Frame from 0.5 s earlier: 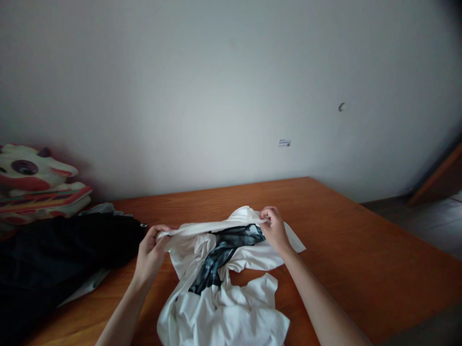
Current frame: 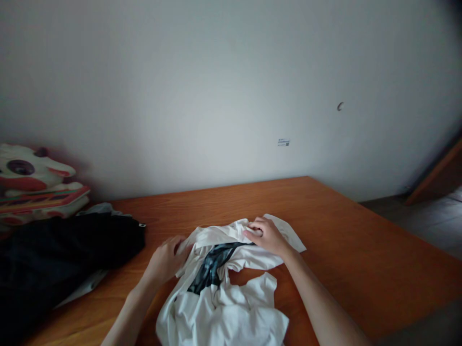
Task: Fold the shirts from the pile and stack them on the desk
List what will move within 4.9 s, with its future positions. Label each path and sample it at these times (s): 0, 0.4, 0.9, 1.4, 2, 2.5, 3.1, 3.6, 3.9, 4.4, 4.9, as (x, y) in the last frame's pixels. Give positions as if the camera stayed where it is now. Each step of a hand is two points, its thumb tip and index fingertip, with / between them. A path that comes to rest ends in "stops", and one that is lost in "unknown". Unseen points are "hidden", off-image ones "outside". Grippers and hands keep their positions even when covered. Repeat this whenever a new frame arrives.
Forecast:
left hand: (191, 244)/(188, 247) (173, 230)/(166, 231) (191, 243)/(188, 247) (175, 230)/(176, 228) (175, 230)/(176, 234) (178, 230)/(178, 231) (182, 275)/(173, 283) (175, 232)/(172, 231) (196, 248)/(194, 237) (198, 249)/(191, 251) (169, 230)/(163, 233)
right hand: (245, 231)/(248, 234) (256, 215)/(253, 214) (252, 225)/(253, 229) (251, 222)/(251, 225) (245, 229)/(251, 232) (242, 236)/(240, 230) (262, 266)/(262, 259) (255, 214)/(251, 214) (246, 230)/(247, 227) (243, 236)/(247, 230) (246, 235)/(246, 218)

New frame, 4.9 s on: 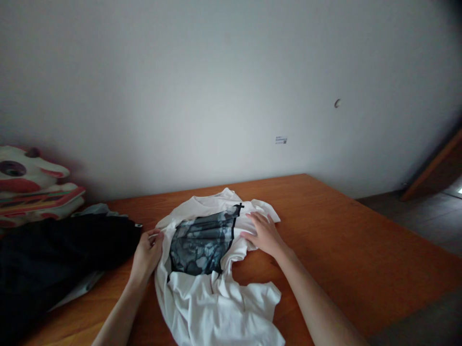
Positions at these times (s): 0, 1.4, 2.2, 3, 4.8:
white T-shirt with dark print: (215, 261) (222, 241) (215, 229) (216, 217) (217, 235)
left hand: (166, 230)/(160, 232) (196, 272)/(194, 260) (160, 227)/(158, 227) (186, 239)/(189, 234) (157, 227)/(163, 228)
right hand: (244, 233)/(244, 216) (241, 251)/(242, 233) (256, 210)/(258, 215) (250, 222)/(246, 217) unknown

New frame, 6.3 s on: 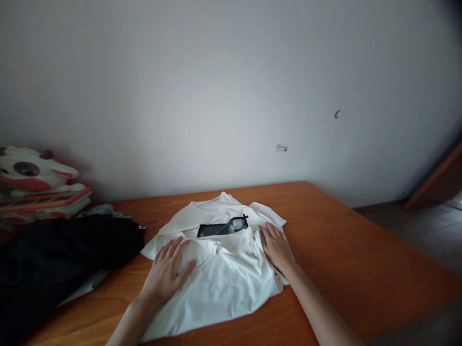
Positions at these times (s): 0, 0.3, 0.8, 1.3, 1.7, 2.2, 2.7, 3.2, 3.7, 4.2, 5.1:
white T-shirt with dark print: (219, 258) (222, 271) (223, 265) (223, 264) (222, 264) (221, 266) (220, 267) (220, 267) (219, 268) (221, 268) (221, 260)
left hand: (191, 260)/(187, 240) (186, 284)/(176, 251) (187, 252)/(182, 241) (183, 249)/(171, 232) (179, 256)/(167, 238) (186, 235)/(182, 228) (188, 240)/(184, 233) (186, 242)/(182, 234) (187, 238)/(186, 231) (207, 216)/(201, 217) (195, 203)/(193, 199)
right hand: (260, 234)/(259, 226) (268, 251)/(266, 239) (270, 231)/(265, 227) (278, 229)/(285, 225) (269, 223)/(269, 220) (256, 214)/(259, 213) (244, 218)/(255, 229) (242, 226)/(236, 223) (252, 235)/(245, 229) (255, 235)/(249, 232) (245, 212)/(242, 202)

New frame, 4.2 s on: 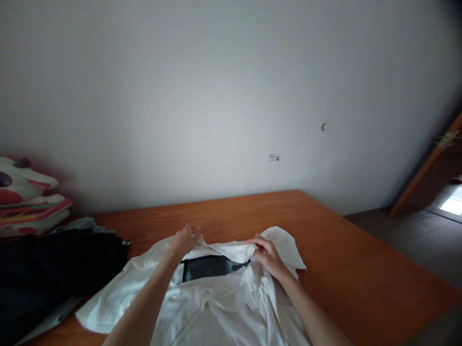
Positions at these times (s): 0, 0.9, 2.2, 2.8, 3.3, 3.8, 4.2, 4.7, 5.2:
white T-shirt with dark print: (214, 289) (215, 280) (214, 284) (213, 284) (212, 284) (212, 284) (213, 284) (212, 281) (208, 275)
black garment: (48, 276) (48, 276) (48, 276) (48, 276) outside (21, 281) stops
left hand: (200, 229)/(194, 231) (188, 216)/(186, 212) (186, 250)/(177, 236) (171, 237)/(171, 235) (109, 246)/(122, 239) (130, 243)/(129, 243) (171, 262)/(162, 246) (168, 259)/(162, 243) (164, 249)/(162, 239)
right hand: (251, 250)/(245, 247) (240, 225)/(237, 213) (289, 233)/(292, 233) (227, 237)/(227, 229) (229, 242)/(228, 234) (230, 239)/(229, 233) (237, 238)/(243, 227) (245, 234)/(250, 224) (238, 230)/(245, 219)

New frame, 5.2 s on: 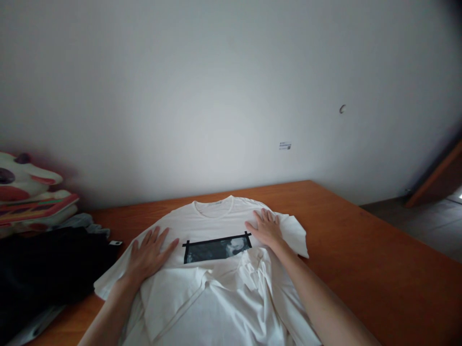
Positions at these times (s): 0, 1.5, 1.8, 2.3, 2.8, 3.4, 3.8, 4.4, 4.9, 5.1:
white T-shirt with dark print: (219, 269) (219, 280) (222, 278) (224, 280) (222, 280) (229, 280) stops
left hand: (172, 243)/(170, 233) (162, 270)/(166, 280) (145, 264)/(144, 258) (145, 264)/(142, 255) unknown
right hand: (247, 223)/(255, 212) (269, 286)/(266, 287) (254, 273)/(252, 275) (254, 234)/(252, 239) (275, 225)/(275, 220) (285, 225)/(285, 219) (286, 226)/(285, 219) (283, 226)/(280, 222) (235, 245)/(230, 248) (198, 265)/(194, 263)

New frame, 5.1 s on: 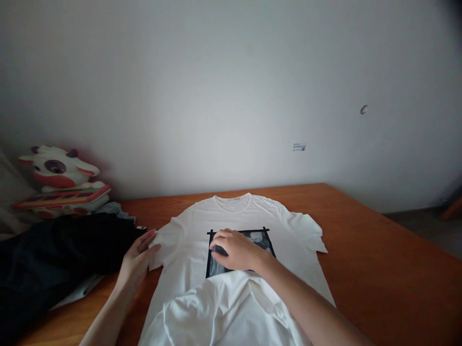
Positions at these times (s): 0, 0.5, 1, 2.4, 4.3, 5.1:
white T-shirt with dark print: (240, 272) (242, 268) (243, 267) (239, 269) (238, 265) (230, 263)
left hand: (157, 243)/(154, 232) (183, 253)/(195, 248) (181, 252)/(185, 248) (172, 266)/(180, 265) unknown
right hand: (214, 254)/(210, 252) (199, 243)/(197, 239) (200, 257)/(204, 241) (229, 231)/(226, 226) (168, 287)/(196, 239) (300, 222)/(309, 219)

